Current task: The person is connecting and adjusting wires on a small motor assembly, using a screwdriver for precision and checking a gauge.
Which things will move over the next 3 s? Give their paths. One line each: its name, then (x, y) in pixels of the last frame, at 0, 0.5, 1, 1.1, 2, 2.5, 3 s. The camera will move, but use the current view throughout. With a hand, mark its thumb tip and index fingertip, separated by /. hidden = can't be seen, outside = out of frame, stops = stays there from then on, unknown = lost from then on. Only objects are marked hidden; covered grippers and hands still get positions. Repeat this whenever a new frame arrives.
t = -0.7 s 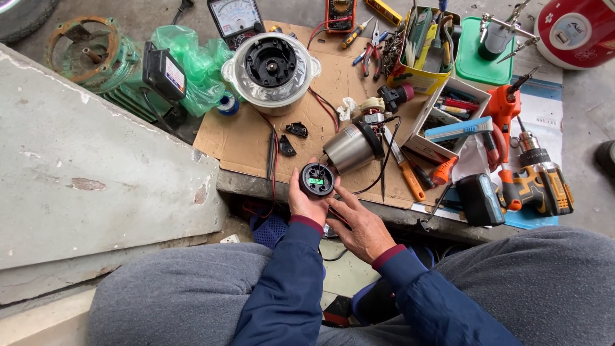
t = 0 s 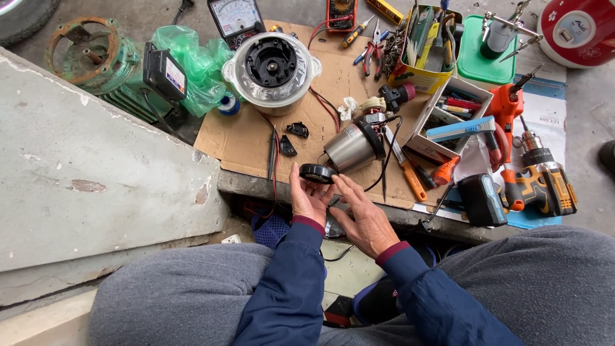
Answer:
round black plastic motor cap: (318, 174) (324, 170) (324, 163) (321, 162) stops
orange-handled screwdriver: (510, 185) (510, 185) (510, 185) (510, 185) (524, 178) (447, 193) (372, 200)
left hand: (294, 163)/(310, 169) (299, 159)/(313, 168) (316, 163)/(317, 161) (320, 164)/(315, 161) (324, 164)/(312, 160) (320, 168)/(309, 161) (317, 168)/(314, 165)
right hand: (332, 211)/(333, 177) (342, 194)/(349, 158) (573, 159)/(570, 149) (546, 168)/(543, 166) (523, 177)/(526, 192) (463, 208)/(456, 186) (380, 207)/(375, 197)

